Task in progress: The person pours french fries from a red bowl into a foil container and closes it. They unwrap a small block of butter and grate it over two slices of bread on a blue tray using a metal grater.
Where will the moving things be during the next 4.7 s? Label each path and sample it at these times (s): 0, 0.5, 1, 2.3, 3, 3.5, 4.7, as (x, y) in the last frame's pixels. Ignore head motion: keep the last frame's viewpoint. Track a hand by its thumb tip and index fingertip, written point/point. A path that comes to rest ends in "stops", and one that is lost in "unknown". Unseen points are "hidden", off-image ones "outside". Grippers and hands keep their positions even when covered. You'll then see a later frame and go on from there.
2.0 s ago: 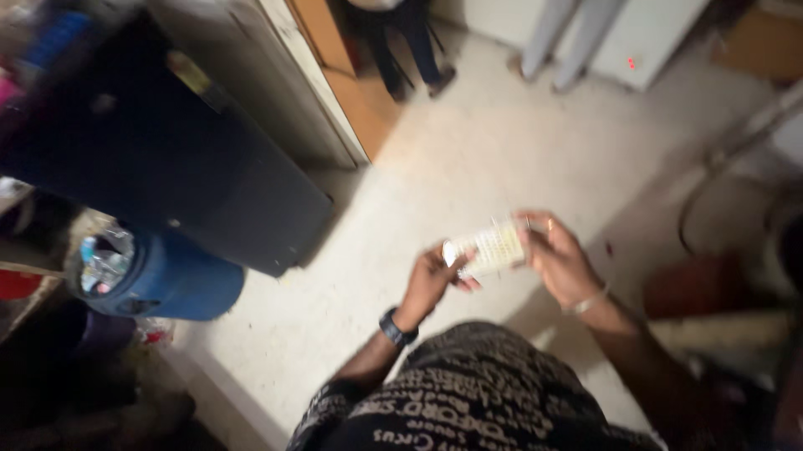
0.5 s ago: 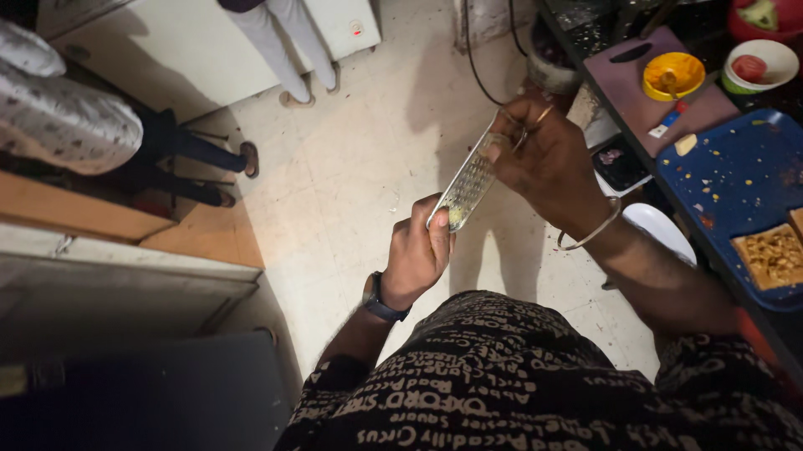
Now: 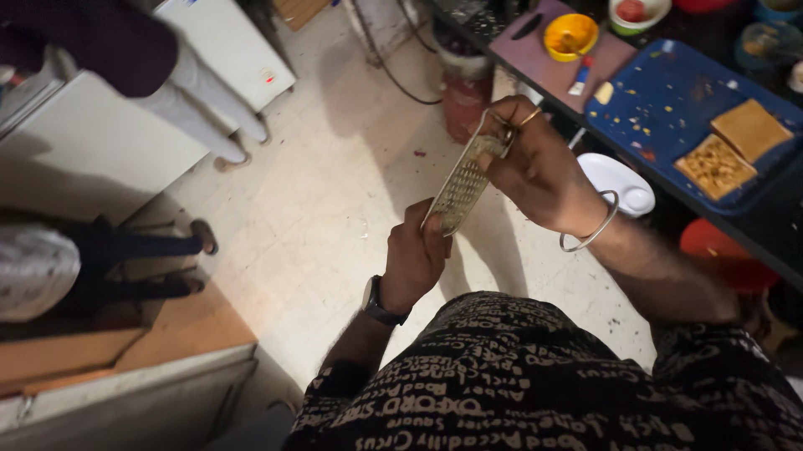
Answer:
flat metal grater: (465, 185) (523, 196) (565, 194) (635, 280) (584, 269) (510, 226) (631, 201)
small block of butter: (604, 93) (604, 93) (604, 93) (604, 93) (604, 93) (604, 93) (707, 181)
left hand: (436, 217)/(440, 200) (483, 222)/(492, 206) (514, 213)/(524, 199) (596, 271)/(603, 259) (566, 261)/(560, 269) (488, 233)/(489, 227) (609, 195)/(615, 198)
right hand: (483, 164)/(482, 127) (562, 185)/(562, 147) (612, 187)/(619, 150) (566, 308)/(595, 274) (640, 259)/(623, 257) (546, 145)/(566, 117) (641, 218)/(667, 205)

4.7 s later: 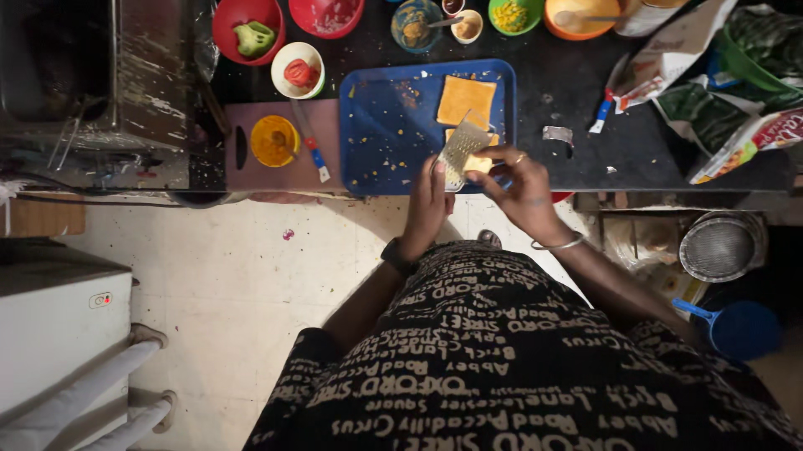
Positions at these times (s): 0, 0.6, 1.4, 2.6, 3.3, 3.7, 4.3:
flat metal grater: (460, 153) (473, 135) (450, 110) (454, 109) (446, 122) stops
small block of butter: (478, 164) (498, 128) (482, 103) (470, 123) (465, 105) (456, 119) (458, 102)
left hand: (442, 166)/(449, 156) (460, 144)/(464, 130) (437, 116)/(441, 102) (443, 119)/(446, 110) (436, 117)/(447, 116) (437, 117)/(440, 112) (430, 116)/(441, 114)
right hand: (474, 178)/(480, 156) (484, 134)/(494, 120) (466, 109)/(475, 95) (464, 123)/(463, 110) (451, 105)/(451, 94) (447, 122)/(446, 111) (443, 102)/(440, 95)

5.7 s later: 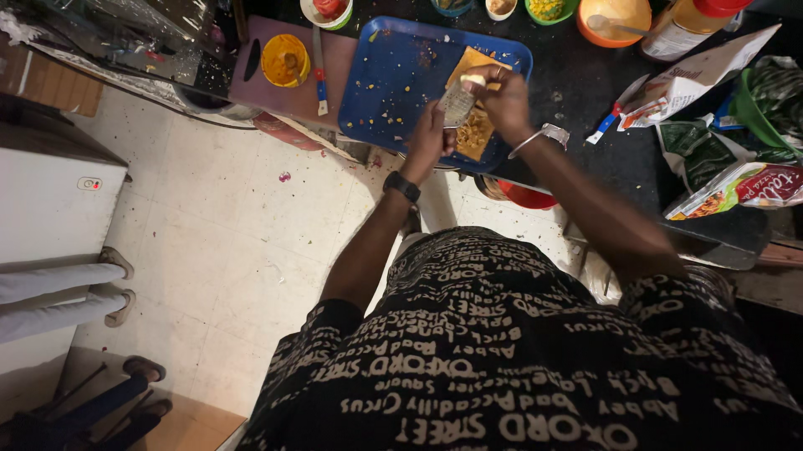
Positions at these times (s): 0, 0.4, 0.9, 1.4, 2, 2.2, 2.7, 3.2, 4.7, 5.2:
flat metal grater: (457, 105) (455, 109) (453, 108) (454, 116) (450, 116) (451, 116) (453, 113) (461, 117) (478, 114) (482, 116)
small block of butter: (473, 80) (469, 79) (458, 107) (467, 91) (456, 104) (457, 98) (456, 109) (471, 99) (488, 111) (499, 94)
left hand: (442, 103)/(454, 101) (440, 101)/(453, 109) (438, 102)/(452, 102) (442, 107)/(458, 105) (439, 107)/(454, 107) (439, 107)/(454, 104) (442, 106)/(455, 103) (451, 107)/(465, 107) (470, 103)/(478, 98) (473, 108)/(482, 106)
right hand: (461, 81)/(463, 71) (458, 80)/(459, 72) (458, 114)/(453, 104) (466, 99)/(461, 86) (457, 110)/(451, 98) (456, 101)/(450, 90) (460, 114)/(449, 103) (469, 108)/(462, 97) (484, 119)/(482, 107) (491, 96)/(495, 86)

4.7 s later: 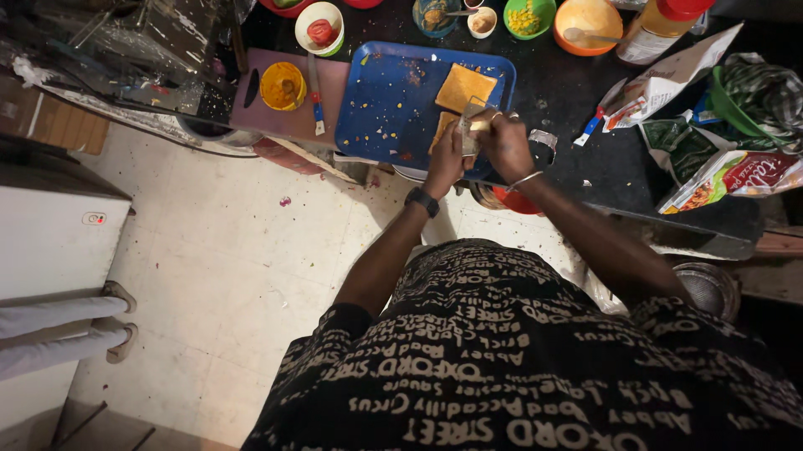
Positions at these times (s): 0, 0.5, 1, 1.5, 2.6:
flat metal grater: (469, 129) (473, 132) (469, 137) (472, 123) (465, 108)
small block of butter: (479, 125) (489, 109) (479, 122) (487, 108) (475, 107)
left hand: (461, 120)/(468, 115) (464, 124)/(473, 122) (459, 130)/(471, 126) (466, 106)/(468, 95) (459, 95)/(466, 88)
right hand: (476, 133)/(473, 122) (481, 112)/(484, 102) (472, 128)/(474, 118) (481, 111)/(494, 97) (463, 112)/(472, 102)

